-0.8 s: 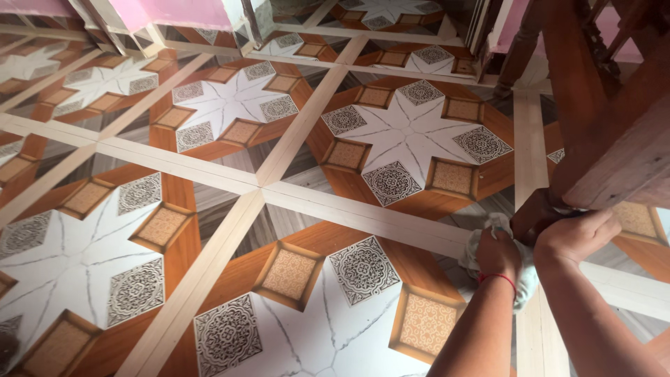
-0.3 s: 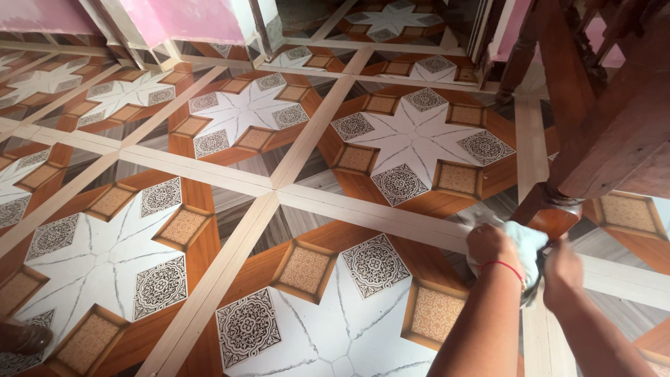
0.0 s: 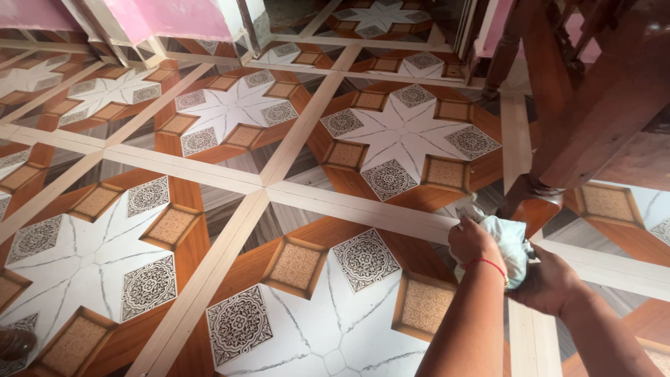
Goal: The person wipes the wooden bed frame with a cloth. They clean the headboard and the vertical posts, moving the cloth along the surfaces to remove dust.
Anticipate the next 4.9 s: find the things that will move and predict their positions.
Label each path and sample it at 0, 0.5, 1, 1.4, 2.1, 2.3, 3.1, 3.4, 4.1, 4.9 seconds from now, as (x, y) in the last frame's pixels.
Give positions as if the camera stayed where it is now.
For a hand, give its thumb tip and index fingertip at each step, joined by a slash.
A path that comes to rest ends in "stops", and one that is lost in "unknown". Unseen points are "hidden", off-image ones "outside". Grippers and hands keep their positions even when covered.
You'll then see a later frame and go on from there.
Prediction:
pale green cleaning cloth: (505, 245) (545, 227) (525, 262) (550, 236) (564, 224) (559, 220) (474, 251) (538, 261) (521, 287) (547, 232)
left hand: (463, 217)/(474, 225) (493, 203)/(492, 206) (544, 218)/(512, 170) (583, 228)/(515, 168) (587, 230)/(519, 172) (591, 230)/(519, 173) (590, 228)/(523, 172) (585, 218)/(520, 167) (572, 211)/(520, 170) (552, 197)/(535, 176)
right hand: (526, 242)/(497, 254) (592, 184)/(579, 181) (570, 194)/(551, 198) (572, 177)/(556, 170) (592, 174)/(577, 158) (568, 184)/(553, 168) (556, 196)/(518, 184) (589, 180)/(562, 174) (537, 202)/(518, 189) (591, 183)/(584, 176)

